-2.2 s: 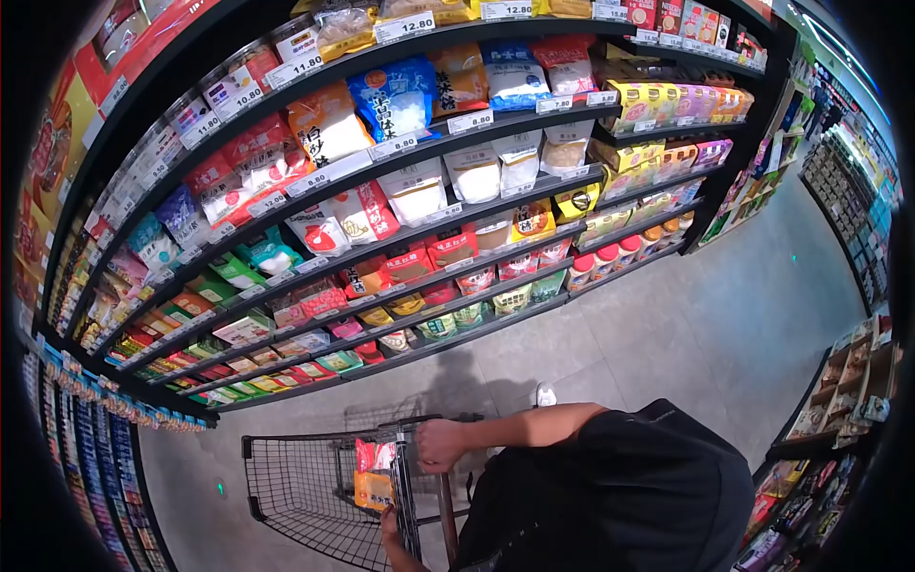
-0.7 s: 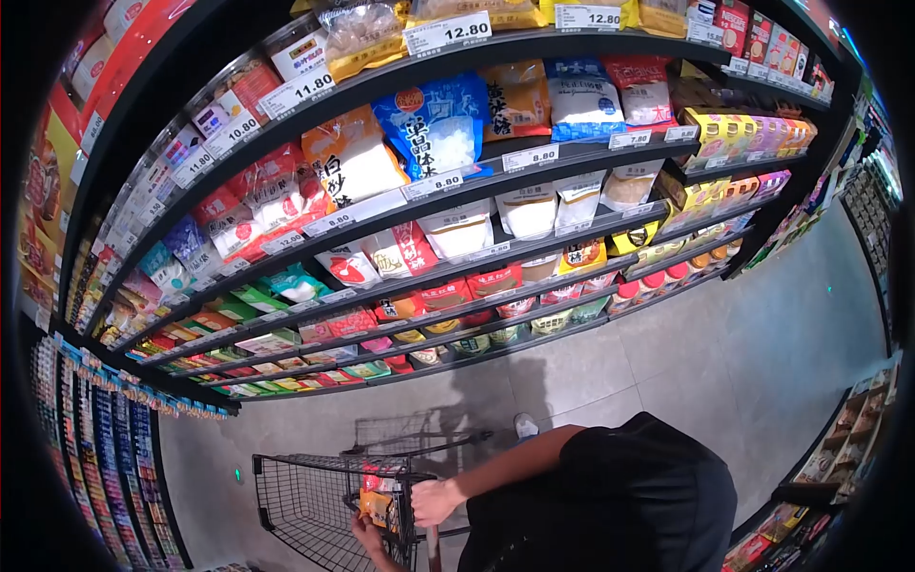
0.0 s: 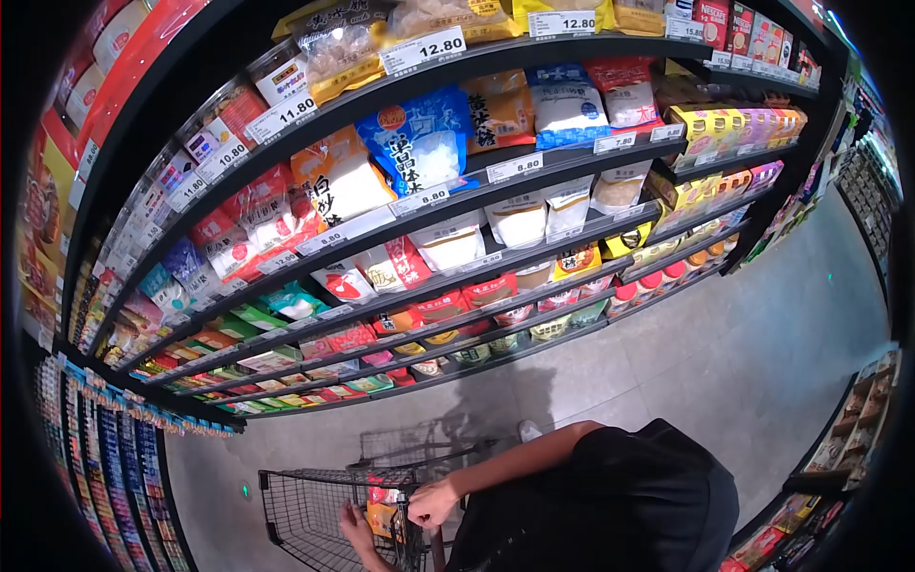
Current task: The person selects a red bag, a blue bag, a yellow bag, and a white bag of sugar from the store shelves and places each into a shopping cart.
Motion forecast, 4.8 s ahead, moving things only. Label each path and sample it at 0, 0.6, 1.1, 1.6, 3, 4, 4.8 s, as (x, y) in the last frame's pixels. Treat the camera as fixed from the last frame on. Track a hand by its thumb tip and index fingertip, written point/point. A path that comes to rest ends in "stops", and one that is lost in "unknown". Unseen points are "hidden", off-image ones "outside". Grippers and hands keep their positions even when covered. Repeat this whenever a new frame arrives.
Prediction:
blue bag of rock sugar: (417, 143) (417, 143) (417, 143) (423, 144) (444, 175) (395, 350) (352, 416)
left hand: (355, 508)/(348, 501) (475, 426)/(472, 408) (458, 362)/(455, 342) (391, 149)/(369, 141) (421, 197)/(416, 169) (369, 364)/(370, 351) (357, 449)/(333, 419)
right hand: (429, 523)/(430, 521) (454, 231)/(446, 207) (456, 131)/(453, 119) (463, 123)/(462, 117) (478, 173)/(451, 150) (423, 398)/(413, 363) (378, 437)/(369, 411)

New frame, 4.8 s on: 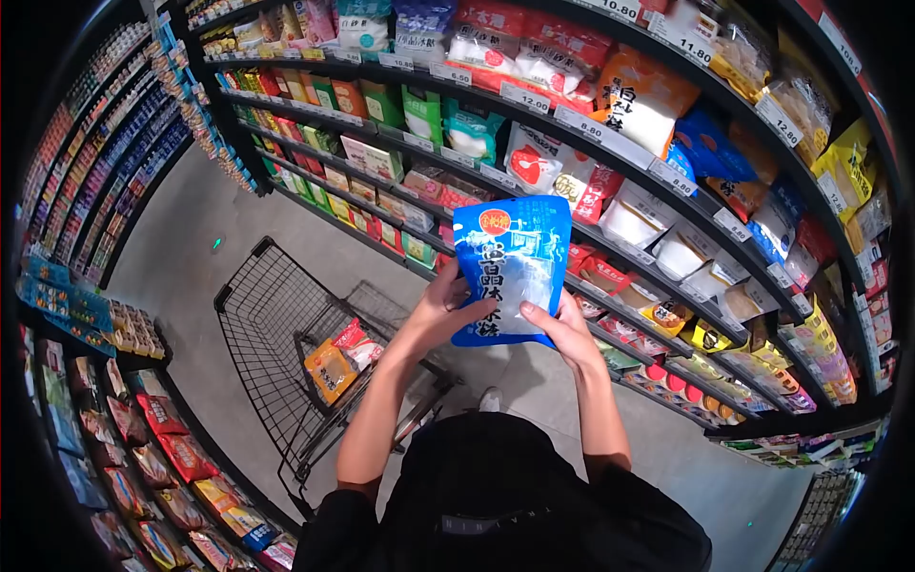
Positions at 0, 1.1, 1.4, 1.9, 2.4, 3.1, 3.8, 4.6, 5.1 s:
blue bag of rock sugar: (509, 272) (480, 334) (429, 352) (350, 344) (274, 337) (335, 347) (321, 362) (301, 360) (323, 366)
left hand: (496, 303)/(483, 258) (450, 363)/(452, 315) (402, 380)/(393, 328) (334, 370)/(313, 336) (274, 348)/(258, 340) (335, 356)/(324, 351) (323, 369)/(318, 367) (302, 370)/(298, 361) (324, 376)/(318, 370)
right hand: (524, 308)/(522, 280) (503, 363)/(491, 358) (454, 373)/(443, 372) (361, 356)/(366, 352) (367, 382)/(360, 367) (381, 385)/(372, 370) (383, 385)/(381, 372) (381, 373)/(372, 364) (381, 374)/(373, 366)

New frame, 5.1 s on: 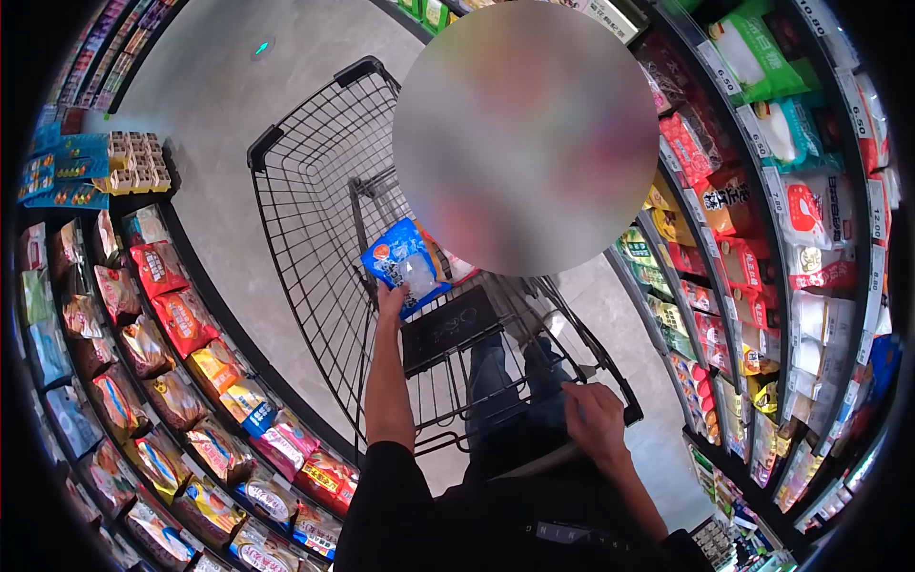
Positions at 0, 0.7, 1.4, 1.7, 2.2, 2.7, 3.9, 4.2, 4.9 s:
blue bag of rock sugar: (406, 266) (367, 266) (419, 181) (417, 185) (405, 254) (408, 268) (416, 281) (402, 267) (443, 277)
left hand: (407, 285)/(397, 271) (366, 279)/(359, 266) (428, 198)/(418, 186) (419, 201)/(411, 190) (399, 269)/(397, 257) (412, 289)/(387, 270) (426, 293)/(412, 263) (390, 288)/(377, 262) (364, 284)/(348, 260)
right hand: (574, 398)/(569, 387) (574, 396)/(570, 385) (580, 395)/(576, 381) (583, 393)/(580, 380) (580, 394)/(577, 381) (575, 402)/(578, 387) (580, 424)/(592, 419) (555, 394)/(567, 391) (534, 382)/(547, 368)

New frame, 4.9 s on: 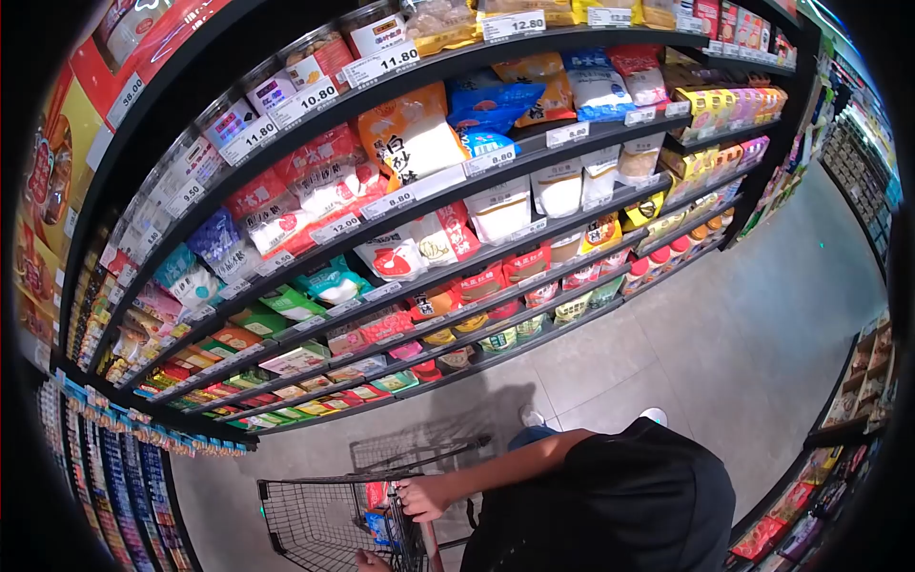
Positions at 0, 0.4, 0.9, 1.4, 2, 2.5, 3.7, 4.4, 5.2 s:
left hand: (369, 552)/(362, 551) (370, 529)/(358, 527) (419, 466)/(394, 459) (438, 476)/(402, 462) (451, 474)/(424, 455) (440, 397)/(429, 377) (398, 156)/(381, 154) (435, 255)/(423, 233) (463, 396)/(460, 385)
right hand: (418, 520)/(417, 510) (426, 479)/(416, 477) (451, 152)/(458, 130) (427, 134)/(444, 133) (440, 139)/(449, 123) (444, 123)/(451, 119) (448, 130)/(452, 122) (480, 258)/(473, 238) (537, 138)/(535, 125)

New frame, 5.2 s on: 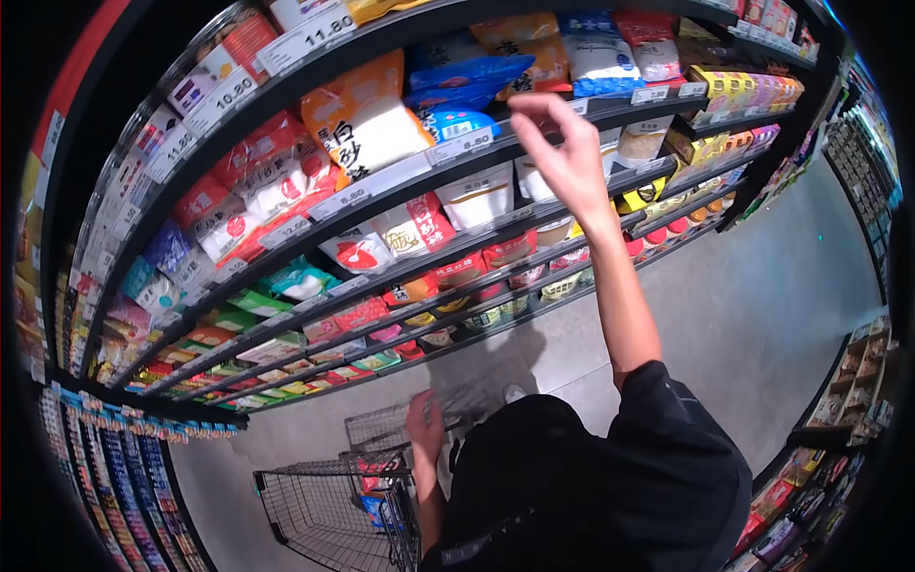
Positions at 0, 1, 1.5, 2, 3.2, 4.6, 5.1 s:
orange and white spouted sugar pouch: (365, 117) (365, 117) (364, 126) (372, 121) (378, 304) (341, 358) (334, 369)
left hand: (434, 404)/(432, 392) (373, 296)/(364, 282) (332, 131)/(326, 126) (341, 173)/(330, 156) (387, 358)/(378, 339) (350, 415)/(327, 381) (344, 419)/(329, 392)
right hand: (518, 127)/(516, 108) (424, 214)/(422, 196) (392, 127)/(402, 121) (395, 167)/(394, 126) (397, 336)/(392, 308) (356, 378)/(353, 360) (344, 392)/(340, 371)

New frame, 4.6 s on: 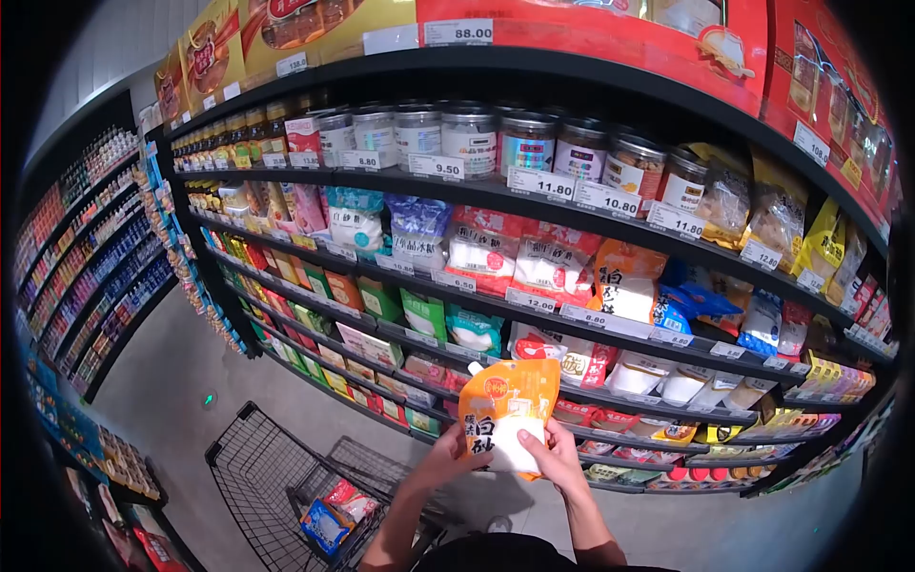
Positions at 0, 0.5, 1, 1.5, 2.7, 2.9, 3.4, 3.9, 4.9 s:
orange and white spouted sugar pouch: (509, 415) (493, 418) (456, 425) (327, 456) (239, 478) (222, 473) (239, 471) (304, 465) (292, 450)
left hand: (490, 458)/(483, 422) (471, 457)/(466, 429) (436, 470)/(432, 442) (311, 481)/(316, 472) (246, 497)/(242, 493) (225, 492)/(219, 489) (239, 488)/(236, 485) (301, 475)/(299, 472) (311, 508)/(309, 502)
right hand: (522, 437)/(522, 423) (507, 440)/(508, 424) (470, 453)/(473, 436) (338, 467)/(338, 460) (318, 486)/(314, 475) (335, 497)/(326, 491) (343, 506)/(333, 500) (351, 511)/(339, 504) (348, 511)/(342, 504)

